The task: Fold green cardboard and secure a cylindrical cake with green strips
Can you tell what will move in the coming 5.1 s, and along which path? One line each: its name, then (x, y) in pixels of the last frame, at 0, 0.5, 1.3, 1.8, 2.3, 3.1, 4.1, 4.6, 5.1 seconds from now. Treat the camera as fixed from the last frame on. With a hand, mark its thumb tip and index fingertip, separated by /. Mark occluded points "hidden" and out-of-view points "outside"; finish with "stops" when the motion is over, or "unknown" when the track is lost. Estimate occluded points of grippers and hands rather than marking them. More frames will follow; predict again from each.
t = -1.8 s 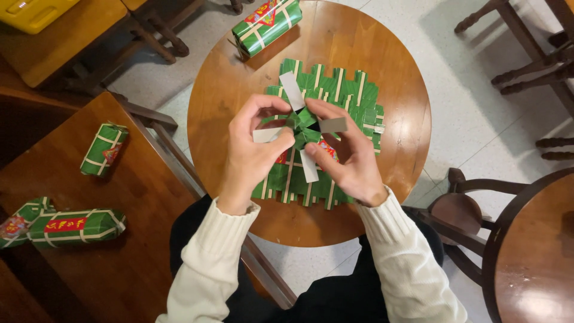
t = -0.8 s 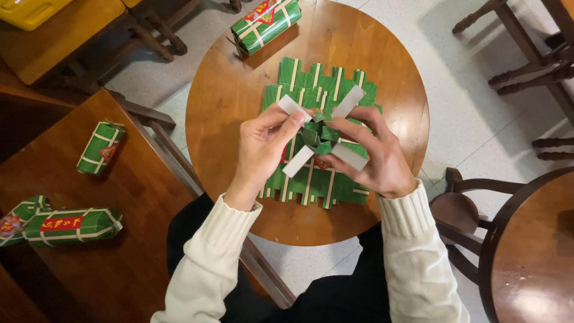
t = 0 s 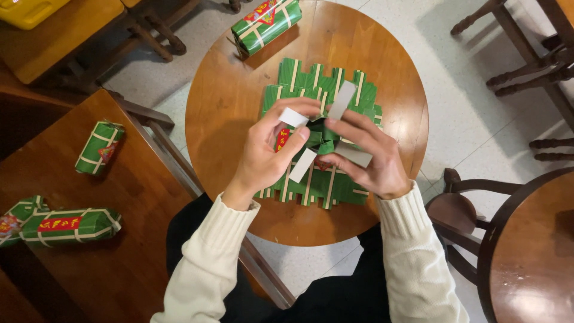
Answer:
green cylindrical cardboard cake box: (320, 135) (320, 134) (316, 124) (316, 123) (319, 120) (324, 125) (320, 128) stops
left hand: (307, 129)/(316, 108) (312, 137)/(320, 126) (311, 125)/(318, 108) (298, 127)/(307, 87) (302, 128)/(309, 110) (326, 146)/(321, 121) (311, 135)/(309, 135) (305, 132)/(305, 132) (318, 147)/(318, 127)
right hand: (325, 157)/(330, 121) (329, 155)/(335, 131) (334, 128)/(337, 113) (325, 131)/(324, 123) (328, 128)/(331, 121) (339, 132)/(332, 132) (335, 125)/(334, 130) (330, 128)/(328, 133) (334, 133)/(330, 141)

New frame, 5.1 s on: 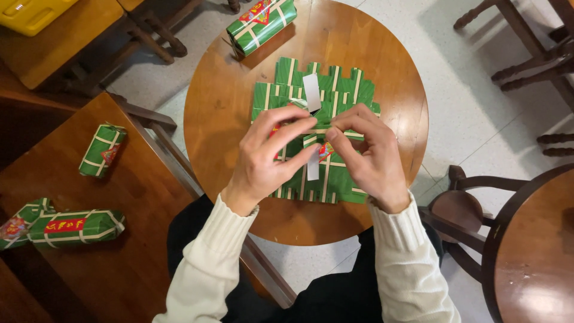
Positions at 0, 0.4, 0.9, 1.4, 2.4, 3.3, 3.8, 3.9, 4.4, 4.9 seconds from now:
left hand: (316, 144)/(315, 124) (317, 140)/(317, 126) (308, 134)/(303, 126) (315, 135)/(279, 109) (324, 143)/(302, 106) (303, 130)/(314, 118) (317, 145)/(321, 127) (316, 139)/(319, 132) (310, 133)/(310, 137) (314, 137)/(313, 138)
right hand: (332, 129)/(329, 137) (330, 134)/(329, 140) (325, 132)/(324, 126) (313, 145)/(321, 106) (328, 141)/(332, 103) (331, 135)/(326, 134) (336, 133)/(331, 132) (334, 129)/(330, 132) (329, 132)/(325, 136) (332, 136)/(328, 142)

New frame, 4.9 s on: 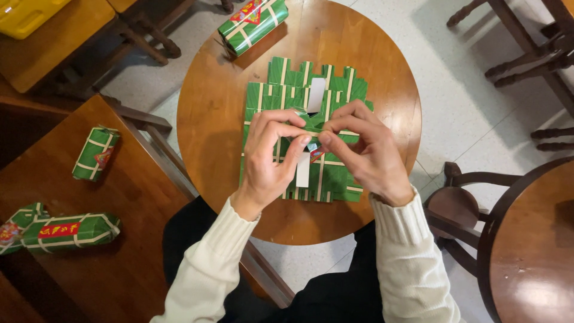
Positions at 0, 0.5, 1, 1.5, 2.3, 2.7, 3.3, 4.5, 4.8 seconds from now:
green cylindrical cardboard cake box: (312, 129) (310, 130) (308, 131) (309, 136) (313, 144) (313, 141) (288, 116) (303, 115) (301, 117)
left hand: (307, 135)/(305, 137) (308, 147)/(316, 129) (307, 144)/(309, 126) (307, 147)/(309, 129) (310, 154)/(313, 139) (310, 151)/(311, 135) (291, 124)/(283, 112) (291, 123)/(294, 109) (293, 123)/(289, 101)
right hand: (325, 134)/(321, 140) (325, 136)/(324, 140) (320, 139)/(322, 139) (317, 155)/(319, 103) (323, 161)/(320, 127) (321, 162)/(319, 120) (313, 149)/(321, 109) (317, 125)/(315, 115) (324, 124)/(317, 109)

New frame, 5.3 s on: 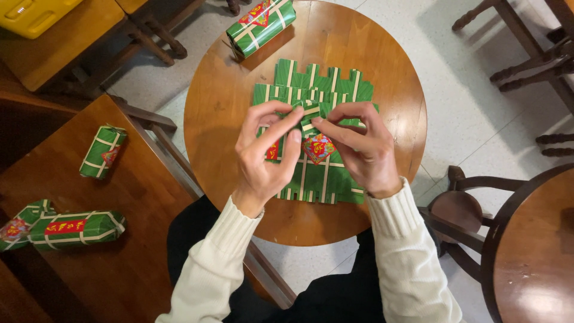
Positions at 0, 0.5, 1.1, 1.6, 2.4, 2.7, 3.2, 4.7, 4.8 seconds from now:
green cylindrical cardboard cake box: (309, 117) (305, 120) (302, 120) (291, 113) (290, 118) (294, 115) (306, 108) (294, 111) (295, 110)
left hand: (301, 131)/(304, 114) (304, 135)/(302, 137) (300, 142)/(297, 144) (299, 142)/(297, 146) (294, 138)/(293, 141) (297, 136)/(295, 138) (314, 151)/(318, 135) (314, 144)/(316, 134) (313, 144)/(316, 133)
right hand: (332, 129)/(318, 121) (316, 121)/(318, 123) (317, 123)/(319, 129) (320, 125)/(320, 129) (319, 130)/(318, 137) (320, 130)/(321, 136) (323, 135)/(325, 141) (327, 133)/(327, 139) (328, 133)/(327, 139)

